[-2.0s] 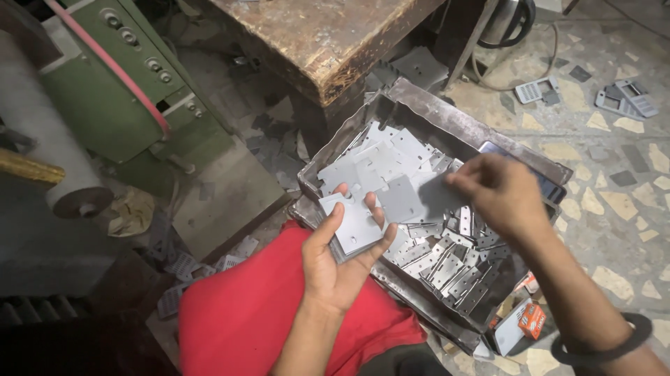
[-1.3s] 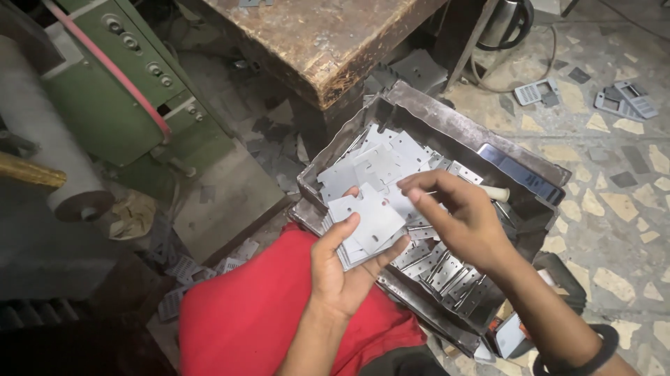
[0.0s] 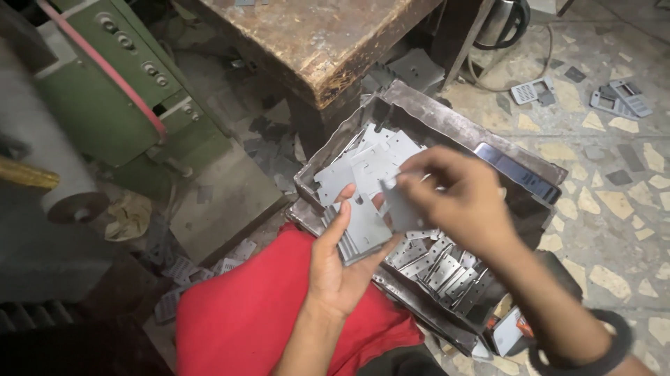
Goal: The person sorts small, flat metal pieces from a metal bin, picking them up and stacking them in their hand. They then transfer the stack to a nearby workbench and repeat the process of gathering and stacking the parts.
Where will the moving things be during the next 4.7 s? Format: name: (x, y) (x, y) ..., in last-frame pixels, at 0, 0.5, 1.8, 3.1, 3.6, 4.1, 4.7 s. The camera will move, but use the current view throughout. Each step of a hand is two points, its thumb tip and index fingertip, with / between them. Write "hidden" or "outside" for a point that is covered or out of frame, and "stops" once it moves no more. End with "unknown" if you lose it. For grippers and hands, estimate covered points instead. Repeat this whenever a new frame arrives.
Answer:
flat grey metal plate: (402, 206) (364, 224) hidden hidden hidden hidden hidden
flat grey metal plate: hidden hidden hidden hidden (409, 208) (405, 187) (371, 223)
left hand: (340, 205)/(353, 186) (343, 207)/(357, 190) (325, 207)/(341, 193) (337, 208)/(351, 192) (321, 203)/(346, 191) (332, 204)/(352, 189) (347, 211)/(375, 195)
right hand: (405, 182)/(404, 176) (417, 190)/(431, 165) (422, 209)/(449, 180) (416, 189)/(426, 167) (411, 209)/(423, 208) (431, 193)/(441, 182) (390, 289)/(375, 181)

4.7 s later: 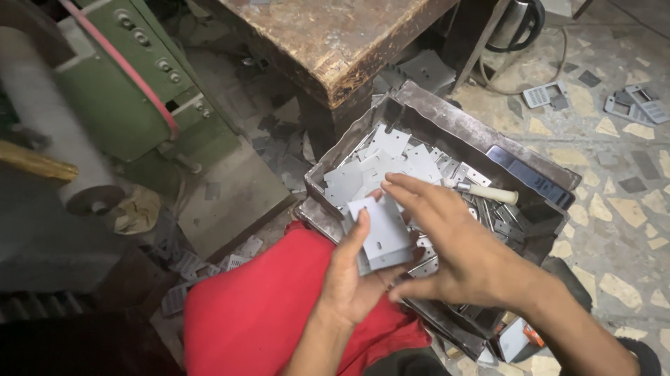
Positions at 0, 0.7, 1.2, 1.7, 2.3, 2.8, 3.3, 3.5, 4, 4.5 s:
stack of grey metal plates: (381, 234) (394, 242) (382, 179) (321, 20) (319, 13) (340, 10) (345, 25) (347, 14) (334, 30) (334, 30)
left hand: (357, 213)/(384, 197) (384, 216)/(417, 207) (353, 143)/(400, 149) (301, 83)/(318, 88) (290, 32)/(292, 33) (362, 22)/outside (354, 46)/(322, 9) (357, 39)/outside (402, 175)/(399, 154) (376, 203)/(385, 190)
right hand: (398, 294)/(386, 184) (391, 297)/(380, 172) (372, 221)/(354, 104) (321, 45)/outside (317, 45)/outside (388, 23)/outside (444, 210)/(440, 202) (428, 213)/(441, 193) (407, 216)/(434, 183) (466, 213)/(487, 212)

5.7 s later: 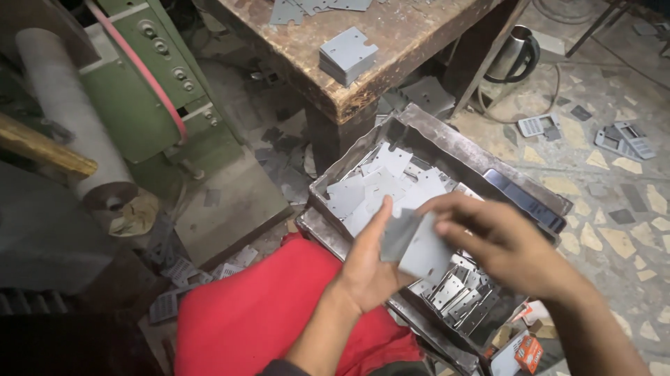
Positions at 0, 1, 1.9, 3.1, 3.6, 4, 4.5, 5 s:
stack of grey metal plates: (399, 237) (389, 223) (356, 229) (380, 242) (382, 241) (373, 240) (372, 240) (361, 242)
flat grey metal plate: (429, 250) (408, 233) hidden hidden hidden hidden hidden hidden
flat grey metal plate: hidden hidden (448, 235) (399, 223) (386, 237) hidden hidden hidden
flat grey metal plate: hidden hidden hidden hidden hidden (438, 190) (411, 210) (361, 242)
left hand: (380, 198)/(428, 208) (394, 211)/(388, 196) (345, 200)/(351, 192) (366, 205)/(382, 189) (372, 213)/(383, 192) (351, 202)/(369, 197) (348, 201)/(377, 190) (333, 206)/(355, 207)
right hand: (443, 224)/(429, 207) (419, 241)/(418, 241) (465, 228)/(473, 233) (426, 223)/(428, 218) (424, 218)/(428, 215) (438, 202)/(460, 193) (407, 228)/(415, 217) (409, 211)/(428, 185)

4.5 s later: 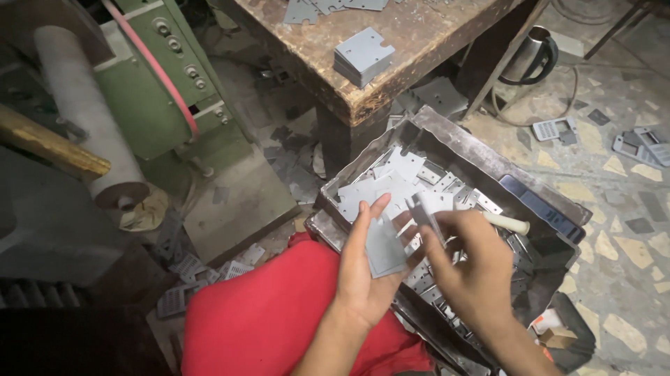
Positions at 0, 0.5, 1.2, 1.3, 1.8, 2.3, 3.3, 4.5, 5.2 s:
stack of grey metal plates: (383, 247) (371, 248) (369, 246) (370, 247) (386, 257) (369, 247) (357, 248) (358, 243) (356, 233)
flat grey metal plate: (425, 217) (371, 248) hidden hidden hidden hidden hidden hidden hidden
flat grey metal plate: hidden hidden (461, 221) (463, 222) (416, 237) (369, 247) hidden hidden hidden
flat grey metal plate: hidden hidden hidden hidden hidden hidden hidden (422, 245) (356, 231)
left hand: (360, 206)/(390, 195) (344, 211)/(366, 212) (348, 213)/(370, 206) (351, 213)/(373, 206) (385, 226)/(388, 202) (363, 222)/(356, 196) (339, 221)/(349, 210) (347, 218)/(349, 197) (342, 210)/(346, 188)
right hand: (420, 235)/(428, 224) (420, 217)/(441, 191) (479, 212)/(488, 217) (490, 208)/(496, 213) (441, 235)/(439, 228) (418, 234)/(439, 205) (409, 249)/(426, 213) (419, 259)/(440, 232) (402, 243)/(422, 233)

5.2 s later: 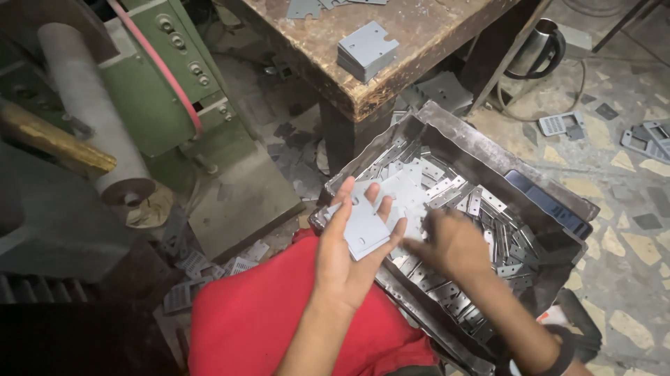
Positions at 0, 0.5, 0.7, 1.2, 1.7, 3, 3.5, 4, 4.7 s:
stack of grey metal plates: (362, 226) (366, 225) (365, 223) (373, 224) (359, 215) (370, 232) (360, 231) (355, 232) (367, 242)
flat grey metal plate: hidden hidden hidden (436, 195) (356, 209) hidden hidden hidden hidden
flat grey metal plate: hidden hidden hidden hidden hidden hidden (411, 246) (428, 202) (367, 237)
left hand: (348, 202)/(353, 181) (350, 197)/(353, 180) (358, 197)/(357, 184) (367, 200)/(367, 183) (350, 200)/(346, 176) (353, 200)/(372, 182) (341, 203)/(353, 197) (338, 205)/(349, 195) (344, 203)/(373, 197)
right hand: (408, 237)/(428, 226) (402, 245)/(425, 227) (404, 245)/(425, 227) (462, 206)/(462, 194) (411, 236)/(428, 207) (435, 230)/(429, 205) (403, 269)/(416, 216) (442, 209)/(443, 218) (426, 261)/(434, 231)

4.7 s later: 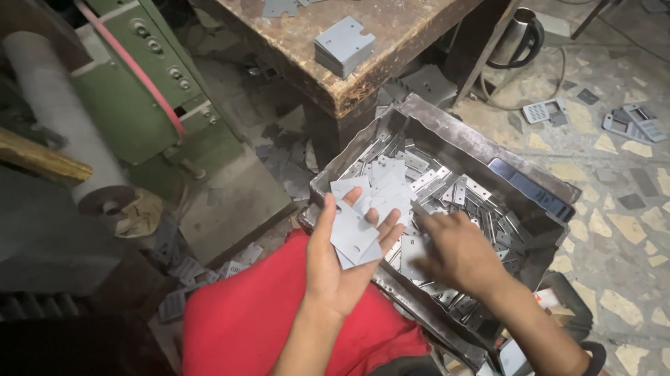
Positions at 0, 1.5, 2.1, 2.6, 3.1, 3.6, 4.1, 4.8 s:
stack of grey metal plates: (354, 236) (350, 236) (334, 234) (336, 233) (367, 243) (346, 235) (354, 243) (361, 254)
flat grey metal plate: hidden hidden (418, 199) (435, 190) (374, 241) (346, 234) hidden hidden
flat grey metal plate: hidden hidden hidden (417, 227) (416, 222) (415, 219) (376, 218) (375, 247)
left hand: (328, 199)/(358, 191) (331, 204)/(340, 199) (316, 206)/(322, 204) (317, 205)/(326, 202) (339, 209)/(375, 200) (332, 209)/(343, 193) (328, 211)/(355, 199) (367, 247)/(377, 209)
right hand: (415, 251)/(421, 222) (395, 212)/(408, 192) (432, 192)/(439, 194) (448, 191)/(447, 179) (407, 231)/(405, 228) (414, 234)/(429, 197) (403, 224)/(408, 214) (409, 202)/(394, 180)

